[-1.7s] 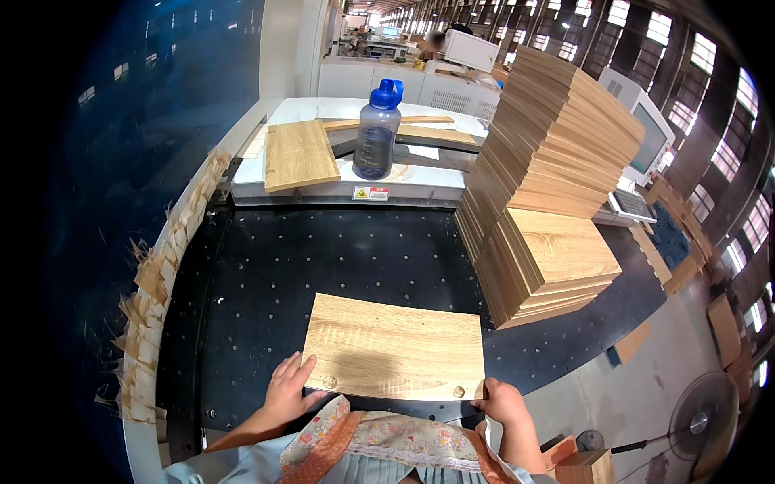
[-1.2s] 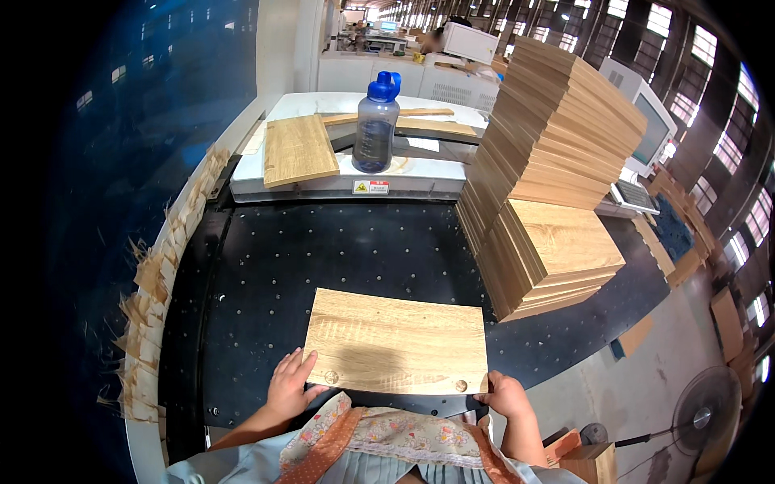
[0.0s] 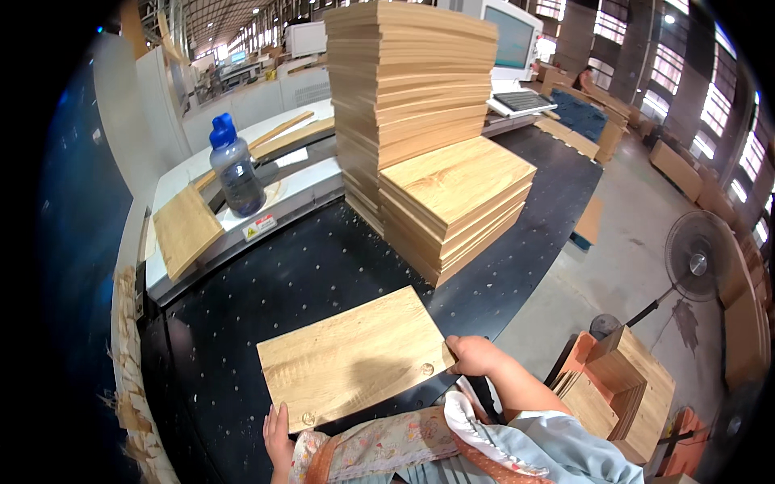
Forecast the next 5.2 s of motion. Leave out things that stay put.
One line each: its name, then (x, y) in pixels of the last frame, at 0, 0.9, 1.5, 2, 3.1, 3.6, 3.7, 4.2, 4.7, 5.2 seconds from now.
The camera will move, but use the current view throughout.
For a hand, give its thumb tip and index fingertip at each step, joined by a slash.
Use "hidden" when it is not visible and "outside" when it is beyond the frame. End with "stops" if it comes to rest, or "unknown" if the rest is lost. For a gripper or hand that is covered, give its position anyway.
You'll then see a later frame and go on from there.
left hand: (305, 429)/(281, 406) (308, 431)/(281, 404) (294, 425)/(265, 401) (305, 431)/(277, 405) (319, 430)/(288, 404) stops
right hand: (451, 372)/(454, 350) (456, 386)/(461, 365) (435, 368)/(439, 347) (437, 368)/(443, 345) (445, 364)/(452, 345) stops

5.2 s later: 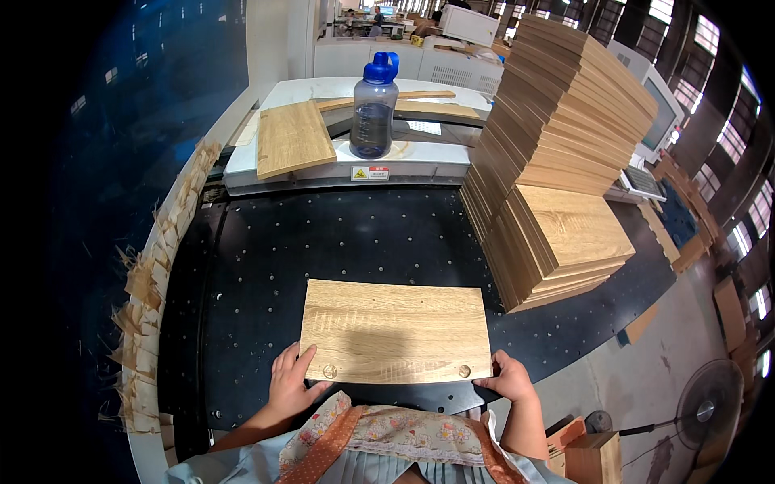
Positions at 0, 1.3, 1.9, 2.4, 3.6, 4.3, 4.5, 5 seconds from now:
small stack of drilled wooden boards: (396, 332) (395, 330) (395, 329) (396, 329) (397, 329) (401, 339) (401, 335) (406, 373)
wooden board with two round holes: hidden hidden hidden hidden (358, 209) (363, 213) (357, 219) (381, 317)

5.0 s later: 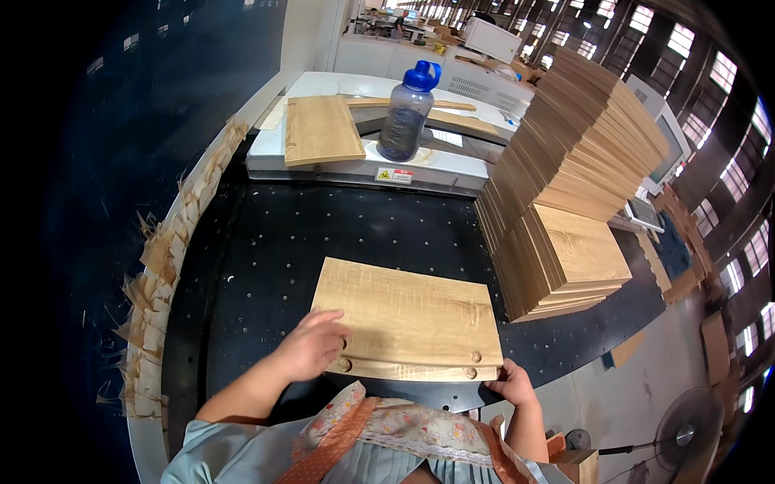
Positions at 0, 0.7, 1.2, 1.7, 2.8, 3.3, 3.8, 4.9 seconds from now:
small stack of drilled wooden boards: (409, 373) (412, 343) (454, 386) (452, 324) (430, 317) (605, 362) outside outside
wooden board with two round holes: (406, 313) (414, 334) (458, 379) (450, 350) (437, 348) (583, 366) outside outside
left hand: (335, 353)/(337, 350) (343, 340)/(321, 297) (403, 364)/(391, 319) (347, 335)/(345, 287) (330, 321)/(324, 282) (606, 328)/(644, 279) (448, 393)/(465, 395) (430, 387)/(427, 375)
right hand: (487, 384)/(492, 374) (485, 364)/(490, 351) (525, 399)/(522, 394) (517, 375)/(536, 338) (459, 366)/(471, 322) (559, 438)/(595, 426) outside outside

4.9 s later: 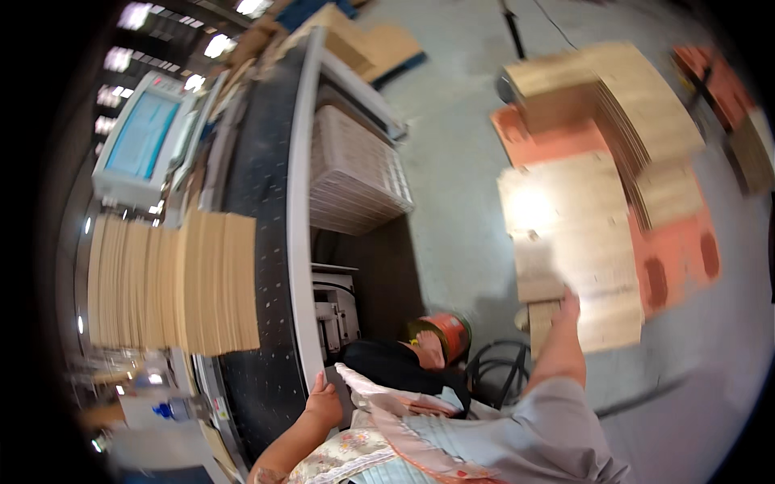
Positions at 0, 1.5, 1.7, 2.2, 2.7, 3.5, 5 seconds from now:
plain light wooden board: (188, 278) (180, 303) (189, 277) (193, 326) (219, 436) (221, 439) (215, 463)
left hand: (337, 404)/(334, 399) (337, 455)/(327, 449) (336, 454)/(330, 447) (310, 466)/(308, 459) (276, 478)/(272, 462) (287, 482)/(282, 467) outside/(270, 473)
right hand: (573, 287)/(572, 287) (205, 280)/(193, 263) (203, 247)/(215, 241) (213, 317)/(214, 299) (266, 430)/(256, 413) (259, 436)/(251, 422) (256, 447)/(245, 436)

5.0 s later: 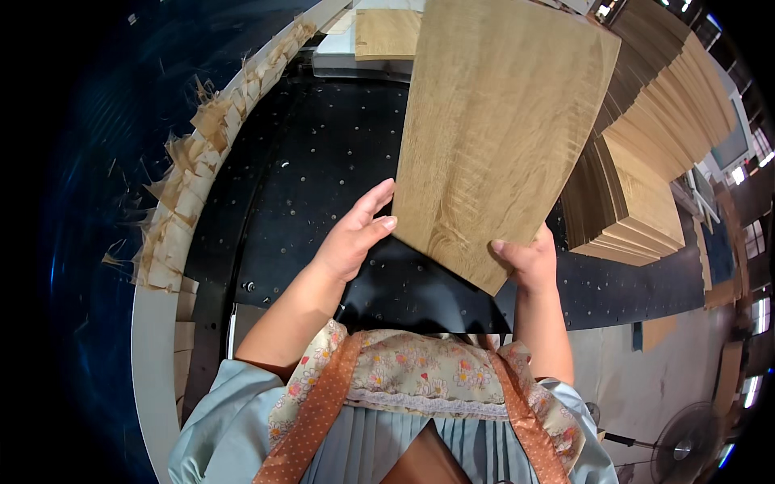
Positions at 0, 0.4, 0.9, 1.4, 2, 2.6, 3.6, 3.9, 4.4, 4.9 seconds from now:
plain light wooden board: (494, 139) (376, 198) (387, 201) (411, 179) (442, 197) (379, 129) (349, 96) stops
plain light wooden board: (642, 194) (642, 194) (642, 194) (642, 194) (642, 194) (642, 194) (642, 194) (642, 194) (642, 194) (652, 213)
left hand: (392, 214)/(396, 183) (368, 188)/(411, 192) (358, 183)/(411, 191) (347, 132)/(424, 145) (387, 180)/(402, 178) (352, 152)/(359, 170) (381, 133)/(378, 109) unknown
right hand: (498, 244)/(501, 205) (411, 273)/(390, 238) (400, 276)/(381, 244) (501, 180)/(481, 152) (535, 155)/(530, 115) (527, 301)/(539, 276) (516, 318)/(528, 300) (516, 317)/(527, 302) (615, 242)/(637, 233) (647, 263)/(652, 260)

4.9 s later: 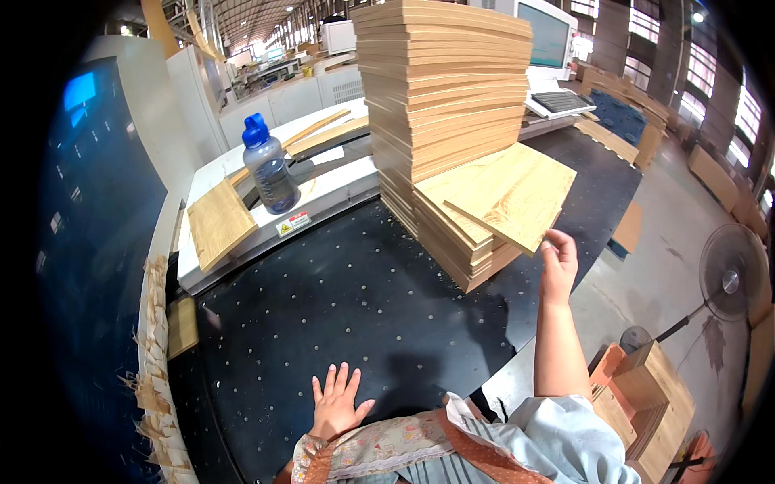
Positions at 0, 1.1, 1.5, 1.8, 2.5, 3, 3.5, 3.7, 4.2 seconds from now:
plain light wooden board: (513, 194) (403, 298) (348, 283) (326, 306) (316, 285) (271, 317) (283, 302) stops
left hand: (371, 404)/(355, 373) (339, 333)/(347, 309) (294, 325)/(308, 308) (272, 335)/(287, 321) (271, 350)/(282, 328) (322, 358)/(304, 318) (338, 363)/(319, 329) (332, 362)/(316, 330) (312, 366)/(292, 332)
right hand: (541, 241)/(544, 233) (476, 353)/(464, 328) (426, 335)/(417, 314) (393, 324)/(378, 316) (393, 354)/(379, 328) (390, 341)/(367, 328) (397, 345)/(368, 335) (397, 347)/(372, 336) (431, 335)/(428, 298)

